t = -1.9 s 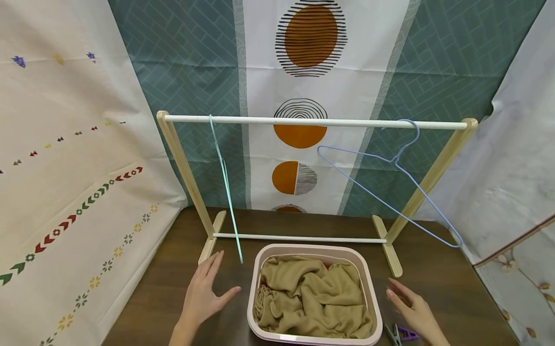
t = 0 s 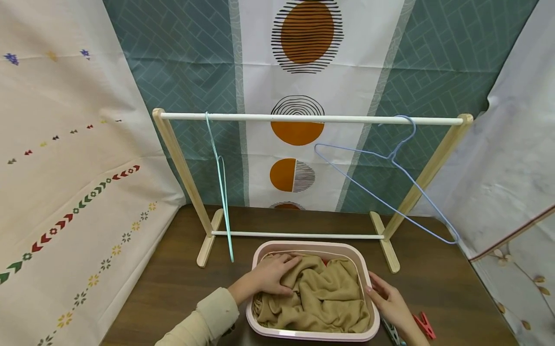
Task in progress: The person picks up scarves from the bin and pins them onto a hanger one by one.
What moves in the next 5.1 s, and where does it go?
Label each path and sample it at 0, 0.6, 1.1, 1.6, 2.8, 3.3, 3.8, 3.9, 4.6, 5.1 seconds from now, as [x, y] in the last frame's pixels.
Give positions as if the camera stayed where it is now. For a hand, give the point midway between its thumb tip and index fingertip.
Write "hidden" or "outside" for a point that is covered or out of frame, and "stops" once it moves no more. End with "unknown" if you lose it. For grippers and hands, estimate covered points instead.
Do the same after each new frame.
tan fringed scarf: [312, 294] [313, 294] [313, 292] [313, 288] [309, 281] [310, 259] [310, 260] [309, 265] [308, 286] [307, 288]
left hand: [295, 275] [288, 268] [292, 259] [297, 250] [301, 217] [301, 195] [300, 201] [301, 207] [298, 256] [304, 265]

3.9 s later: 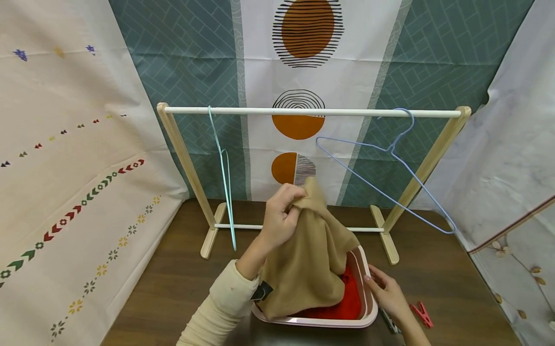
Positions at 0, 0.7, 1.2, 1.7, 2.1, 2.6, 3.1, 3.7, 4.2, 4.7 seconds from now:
tan fringed scarf: [309, 253] [308, 275] [307, 277] [307, 271] [304, 259] [312, 253] [314, 248] [311, 252] [309, 254] [309, 257]
left hand: [301, 199] [298, 247] [304, 255] [310, 241] [310, 211] [305, 190] [303, 186] [302, 192] [303, 198] [307, 209]
right hand: [364, 272] [364, 271] [364, 272] [364, 272] [364, 272] [378, 262] [420, 229] [435, 197] [423, 206] [413, 207]

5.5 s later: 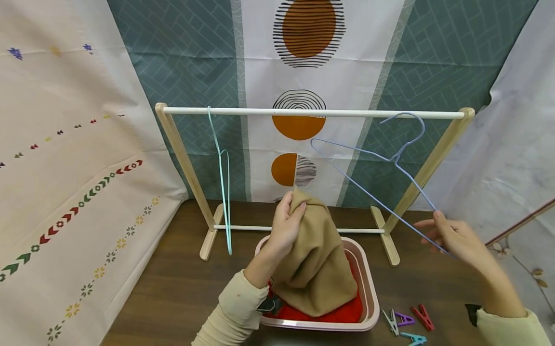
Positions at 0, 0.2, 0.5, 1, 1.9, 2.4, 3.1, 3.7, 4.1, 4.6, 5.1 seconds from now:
tan fringed scarf: [315, 256] [320, 245] [326, 231] [334, 227] [341, 221] [338, 247] [340, 237] [341, 236] [340, 238] [337, 235] [338, 232]
blue wire hanger: [390, 177] [386, 182] [378, 183] [366, 183] [335, 204] [350, 203] [360, 194] [356, 193] [349, 192] [341, 194] [348, 187]
left hand: [303, 200] [304, 192] [306, 178] [321, 169] [354, 165] [358, 182] [325, 210] [341, 231] [342, 231] [337, 228] [339, 282]
right hand: [423, 221] [422, 226] [417, 227] [409, 236] [393, 258] [398, 251] [406, 247] [401, 244] [394, 244] [387, 243] [389, 239]

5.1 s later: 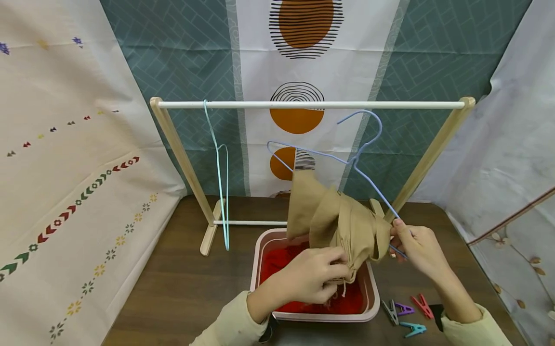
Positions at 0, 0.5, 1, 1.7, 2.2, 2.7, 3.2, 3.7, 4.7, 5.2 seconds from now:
blue wire hanger: [347, 181] [349, 183] [349, 183] [355, 185] [349, 190] [343, 196] [354, 187] [356, 182] [350, 185] [361, 178]
left hand: [340, 276] [316, 249] [292, 220] [287, 203] [285, 175] [273, 163] [283, 182] [306, 203] [312, 179] [292, 184]
right hand: [389, 232] [391, 233] [395, 233] [402, 233] [392, 249] [397, 253] [401, 246] [401, 240] [396, 235] [406, 226]

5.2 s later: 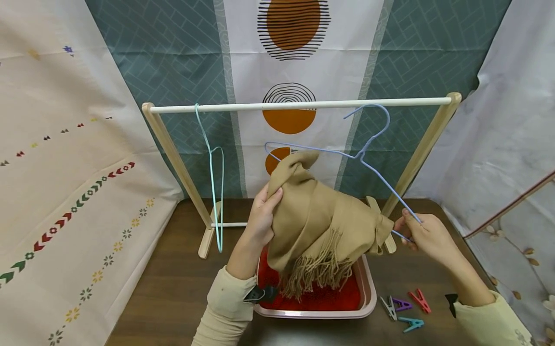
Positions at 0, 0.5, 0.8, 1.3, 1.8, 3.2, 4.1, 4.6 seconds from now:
blue wire hanger: [353, 176] [352, 175] [348, 176] [341, 177] [332, 177] [338, 172] [342, 174] [347, 182]
left hand: [283, 183] [273, 197] [272, 197] [322, 205] [338, 216] [316, 253] [281, 202] [278, 162]
right hand: [397, 222] [402, 218] [400, 217] [394, 218] [382, 219] [383, 213] [392, 215] [395, 222]

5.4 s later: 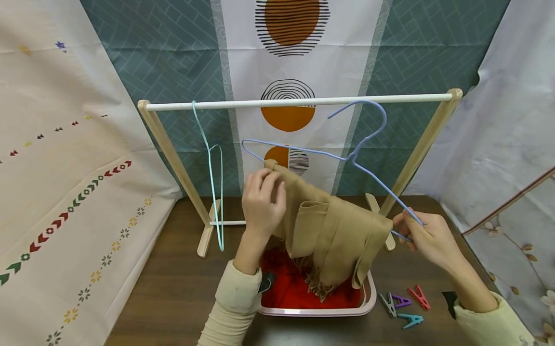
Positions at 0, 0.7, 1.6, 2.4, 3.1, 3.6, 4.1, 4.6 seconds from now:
tan fringed scarf: [325, 226] [320, 228] [317, 222] [316, 227] [322, 230] [318, 230] [309, 224] [313, 228]
blue wire hanger: [344, 178] [331, 175] [325, 165] [315, 168] [318, 177] [332, 176] [336, 182] [332, 180]
left hand: [280, 178] [326, 227] [338, 272] [340, 226] [271, 183] [268, 174] [247, 165] [248, 170]
right hand: [397, 219] [389, 218] [369, 206] [363, 205] [365, 214] [372, 219] [392, 225] [384, 222]

